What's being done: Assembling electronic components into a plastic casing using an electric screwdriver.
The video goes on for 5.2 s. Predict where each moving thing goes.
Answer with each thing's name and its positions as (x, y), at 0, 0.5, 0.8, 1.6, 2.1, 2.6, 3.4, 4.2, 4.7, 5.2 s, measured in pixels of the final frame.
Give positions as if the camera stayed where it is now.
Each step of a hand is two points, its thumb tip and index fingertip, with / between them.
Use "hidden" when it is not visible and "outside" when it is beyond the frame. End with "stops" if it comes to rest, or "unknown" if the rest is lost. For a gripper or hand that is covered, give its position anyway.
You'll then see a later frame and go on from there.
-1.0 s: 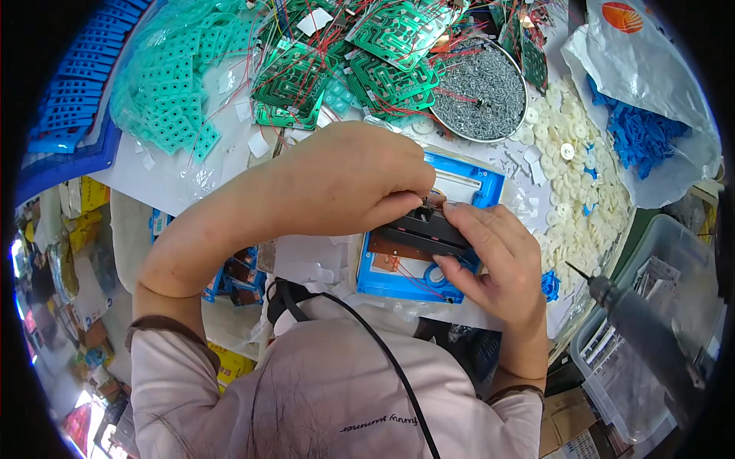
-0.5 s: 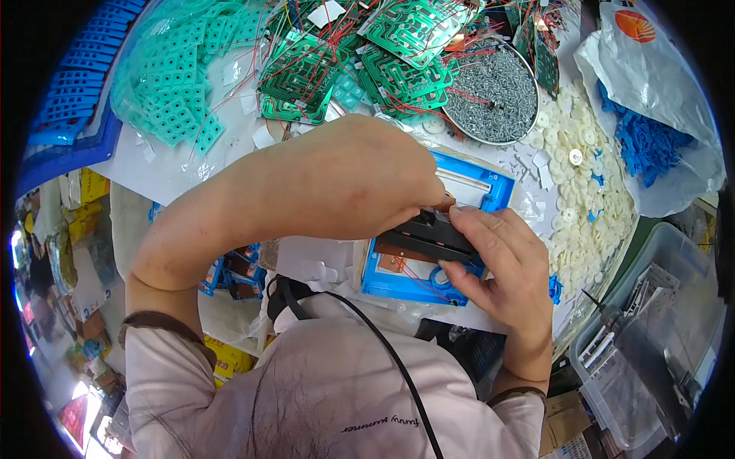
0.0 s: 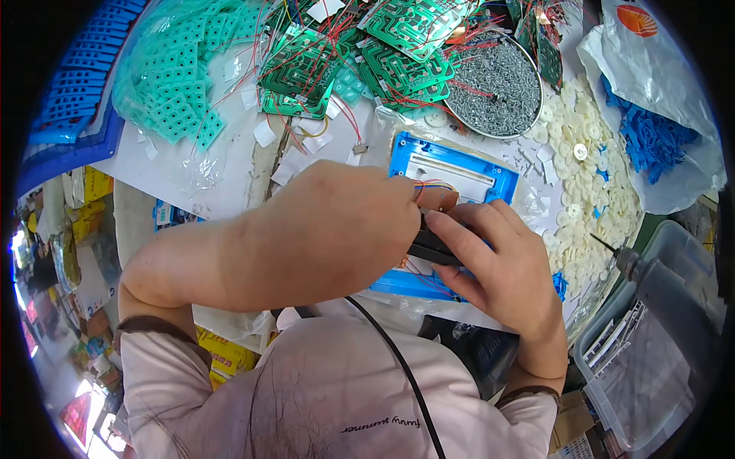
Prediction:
black plastic mechanism housing: (434, 243) (429, 244) (425, 243) (433, 235) (433, 230) (461, 235) (436, 232) (440, 236) (452, 199) (461, 172)
gray electric screwdriver: (678, 305) (678, 305) (678, 305) (678, 305) (678, 305) (613, 387) (595, 323) (595, 312) (679, 333) (679, 333)
left hand: (381, 240)/(388, 226) (396, 243)/(399, 226) (421, 214)/(411, 207) (476, 102)/(473, 94) (507, 111)/(499, 101) (434, 250)/(442, 246) (407, 257)/(417, 215) (407, 248)/(416, 218) (429, 222)/(426, 156) (424, 233)/(441, 169)
right hand: (449, 265)/(435, 221) (451, 265)/(432, 229) (453, 271)/(431, 223) (457, 260)/(465, 209) (675, 337)/(717, 277) (547, 452)/(655, 381) (471, 318)/(553, 241) (473, 377)/(609, 223) (471, 228)/(487, 192) (492, 167)/(511, 157)

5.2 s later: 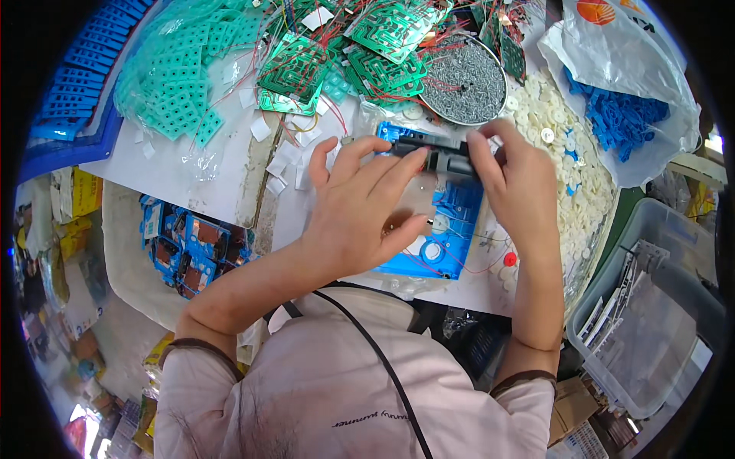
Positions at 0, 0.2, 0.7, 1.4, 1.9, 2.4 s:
black plastic mechanism housing: (436, 157) (439, 156) (437, 156) (453, 158) stops
gray electric screwdriver: (683, 293) (683, 293) (683, 293) (649, 225) (634, 286) (631, 278)
left hand: (407, 215)/(418, 151) (416, 214)/(425, 152) (411, 210)/(425, 167) (486, 89)/(476, 81) (450, 215)/(466, 204) (451, 217)/(468, 201)
right hand: (464, 150)/(481, 141) (455, 174)/(470, 146) (472, 186)/(467, 150) (631, 221)/(660, 137) (619, 305)/(668, 216) (622, 305)/(665, 217)

